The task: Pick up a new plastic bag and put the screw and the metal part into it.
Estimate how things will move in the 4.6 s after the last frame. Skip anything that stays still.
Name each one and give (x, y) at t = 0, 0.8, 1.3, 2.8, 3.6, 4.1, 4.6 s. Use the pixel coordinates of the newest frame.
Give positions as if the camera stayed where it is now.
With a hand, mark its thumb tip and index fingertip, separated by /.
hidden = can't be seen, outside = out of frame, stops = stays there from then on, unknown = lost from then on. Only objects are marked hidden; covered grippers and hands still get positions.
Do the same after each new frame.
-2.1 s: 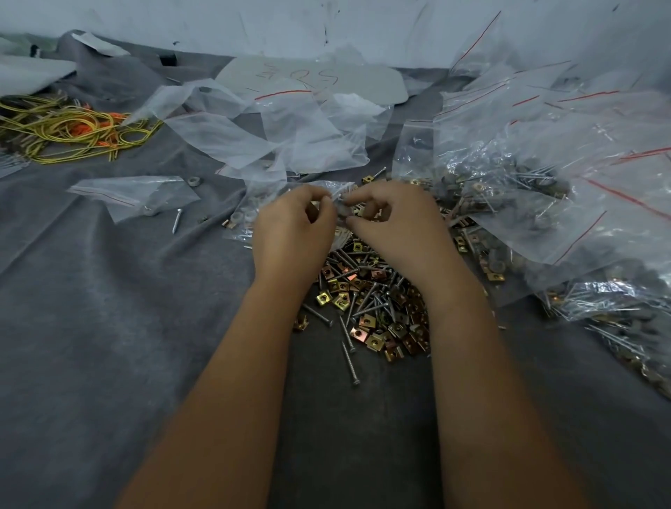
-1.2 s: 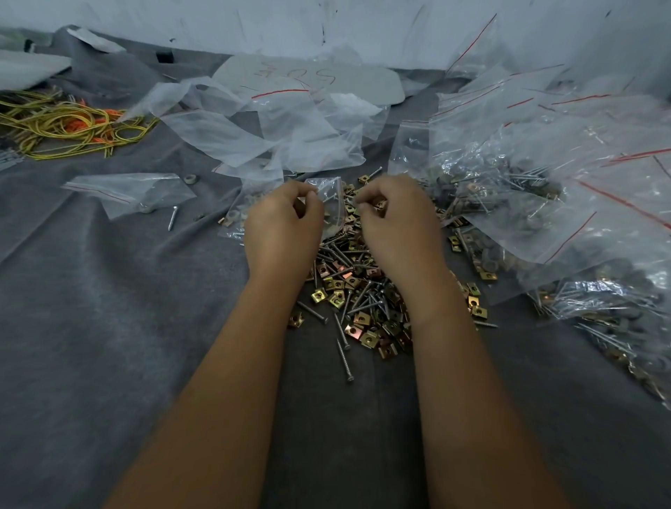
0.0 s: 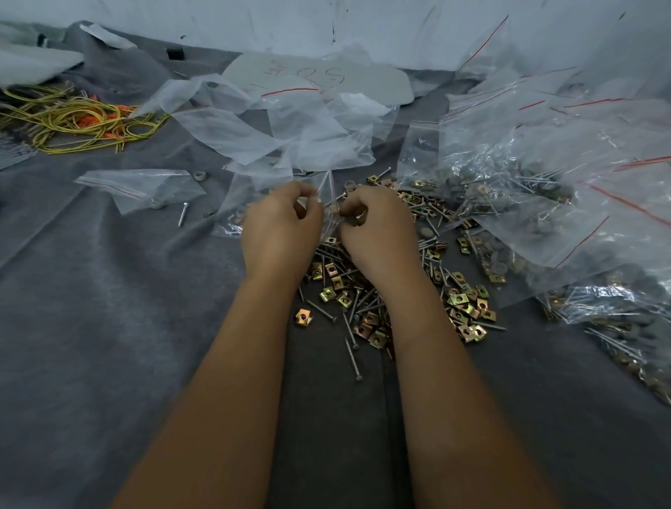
clear zip bag with red stripe: (304, 194) (291, 191) (292, 190) (352, 176) (353, 214) stops
left hand: (308, 194)/(314, 188) (295, 185)/(309, 176) (296, 185)/(309, 174) (324, 118)/(351, 101) (315, 161)/(325, 167) (316, 164)/(322, 163) (322, 167)/(327, 169)
right hand: (342, 219)/(336, 212) (344, 202)/(337, 189) (328, 218)/(335, 216) (394, 155)/(403, 141) (386, 176)/(388, 175) (385, 176)/(388, 171) (377, 176)/(379, 173)

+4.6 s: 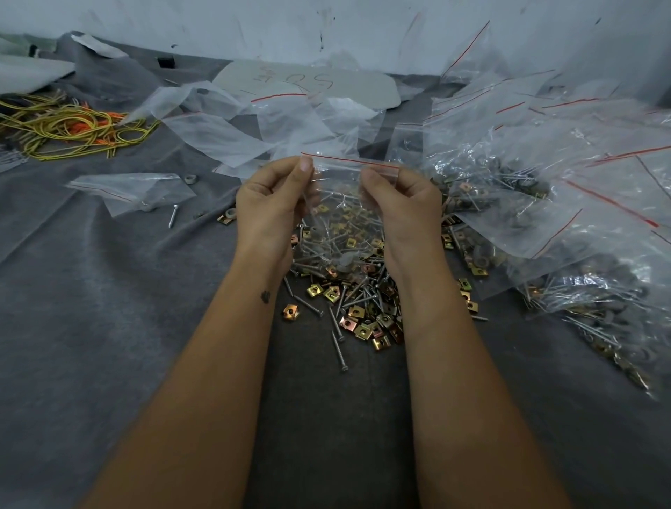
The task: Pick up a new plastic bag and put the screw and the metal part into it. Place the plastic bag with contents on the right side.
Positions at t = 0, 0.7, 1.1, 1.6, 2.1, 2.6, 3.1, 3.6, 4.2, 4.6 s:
clear zip bag with red stripe: (342, 212) (341, 214) (345, 219) (343, 219) (342, 218) (340, 218) (341, 220) (337, 215) (398, 167) (514, 218)
left hand: (307, 167)/(312, 168) (315, 170)/(322, 178) (330, 177)/(339, 176) (326, 175)/(336, 178) (330, 177)/(333, 179) (339, 177)/(340, 180) (335, 178)/(339, 180) (305, 163)/(306, 178) (376, 176)/(366, 153) (469, 186)/(482, 168)
right hand: (360, 175)/(361, 171) (350, 177)/(353, 173) (347, 179)/(351, 173) (339, 180)/(345, 173) (357, 176)/(358, 173) (345, 180)/(345, 173) (351, 182)/(351, 176) (366, 178)/(364, 172) (424, 136)/(412, 147) (552, 140)/(608, 129)

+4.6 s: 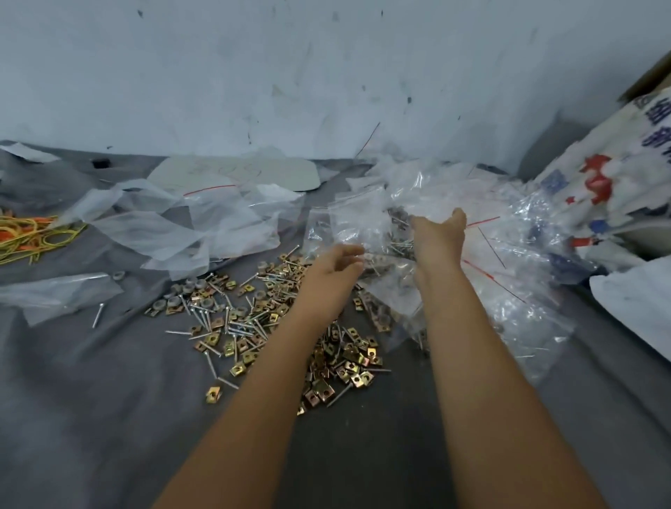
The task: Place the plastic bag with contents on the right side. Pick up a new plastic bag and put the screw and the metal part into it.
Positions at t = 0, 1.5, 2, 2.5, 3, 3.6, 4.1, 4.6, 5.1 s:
clear zip bag with red stripe: hidden (266, 274) (228, 259) (262, 261) (244, 266) (164, 258) (205, 279) (194, 273) (189, 279)
left hand: (359, 262)/(367, 247) (241, 280)/(248, 275) (228, 264)/(221, 266) (263, 287)/(265, 271) (259, 295)/(250, 278) (146, 271)/(142, 261) (218, 301)/(228, 296) (224, 284)/(224, 288) (215, 280)/(227, 271)
right hand: (414, 221)/(453, 209) (296, 245)/(299, 225) (234, 283)/(228, 272) (256, 271)/(254, 276) (249, 276)/(252, 273) (252, 296)/(252, 299) (263, 314)/(253, 295) (258, 283)/(245, 278) (250, 284)/(238, 263)

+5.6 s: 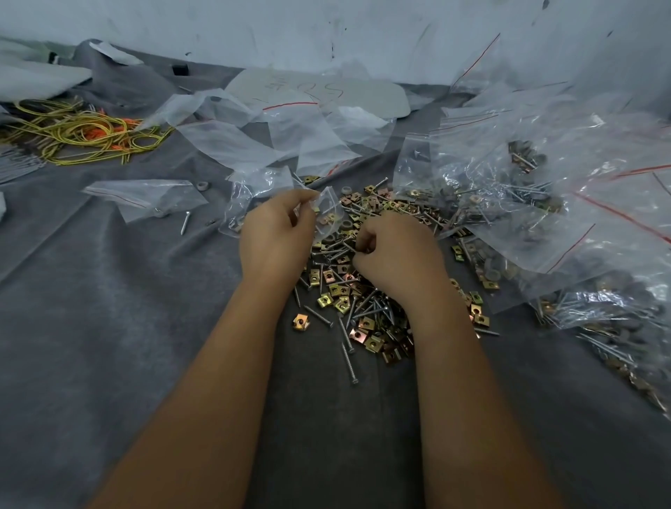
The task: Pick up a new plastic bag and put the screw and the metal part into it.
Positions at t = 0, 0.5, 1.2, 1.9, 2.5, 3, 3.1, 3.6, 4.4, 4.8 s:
clear zip bag with red stripe: (281, 193) (289, 195) (297, 193) (269, 208) (277, 208) (306, 194) (300, 197) (318, 213) (301, 202) (301, 196)
silver screw: hidden hidden hidden (339, 241) (355, 211) hidden hidden hidden hidden hidden
left hand: (303, 201)/(316, 189) (315, 204)/(326, 194) (302, 205)/(320, 182) (304, 204)/(312, 194) (312, 206)/(323, 199) (301, 184)/(309, 174) (300, 183)/(309, 171) (300, 203)/(327, 187) (293, 187)/(308, 196) (295, 192)/(320, 190)
right hand: (353, 252)/(352, 246) (351, 221)/(348, 215) (335, 223)/(330, 198) (347, 241)/(343, 230) (368, 213)/(359, 209) (339, 219)/(334, 195) (345, 211)/(340, 190) (341, 213)/(334, 207) (344, 236)/(341, 235) (349, 227)/(349, 231)

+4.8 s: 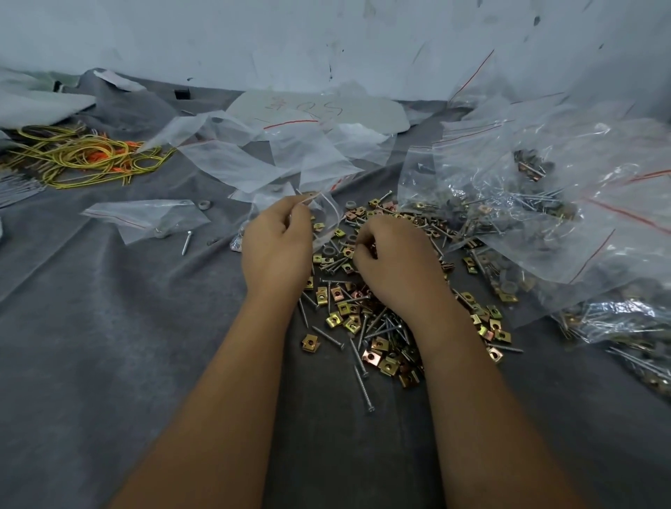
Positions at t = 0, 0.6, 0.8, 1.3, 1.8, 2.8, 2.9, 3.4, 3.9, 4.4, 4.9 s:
clear zip bag with red stripe: (306, 210) (310, 220) (307, 220) (306, 211) (309, 215) (318, 218) (320, 218) (312, 214) (315, 216) stops
silver screw: hidden hidden hidden hidden hidden hidden hidden hidden (361, 242) (342, 228) hidden
left hand: (300, 207)/(325, 203) (310, 202)/(329, 211) (318, 202)/(336, 207) (290, 199)/(298, 228) (297, 201)/(306, 219) (314, 205)/(334, 207) (315, 206)/(333, 209) (291, 200)/(306, 213) (297, 201)/(309, 219) (316, 206)/(333, 212) (303, 199)/(324, 206)
right hand: (356, 241)/(356, 245) (381, 204)/(374, 201) (349, 219)/(340, 201) (355, 266)/(352, 236) (373, 233)/(367, 232) (358, 205)/(354, 196) (357, 203)/(353, 190) (370, 251)/(364, 238) (370, 243)/(368, 250) (351, 226)/(347, 217) (390, 238)/(383, 226)

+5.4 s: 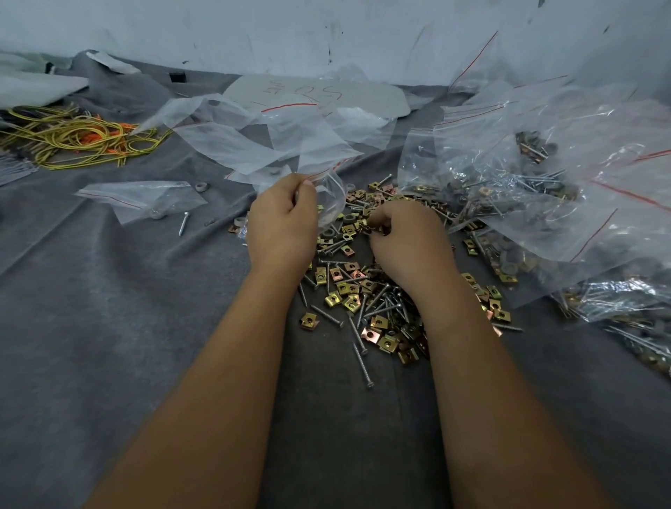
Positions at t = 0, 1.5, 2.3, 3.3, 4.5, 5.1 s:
clear zip bag with red stripe: (317, 197) (322, 199) (320, 207) (343, 217) (346, 218) (351, 218)
left hand: (303, 181)/(324, 190) (310, 185)/(326, 198) (307, 192)/(323, 203) (331, 201)/(345, 200) (331, 201)/(350, 194) (340, 199)/(356, 194)
right hand: (378, 230)/(367, 212) (366, 200)/(354, 187) (444, 302)/(443, 282) (429, 259)/(417, 248) (426, 221)/(425, 202) (400, 260)/(398, 248)

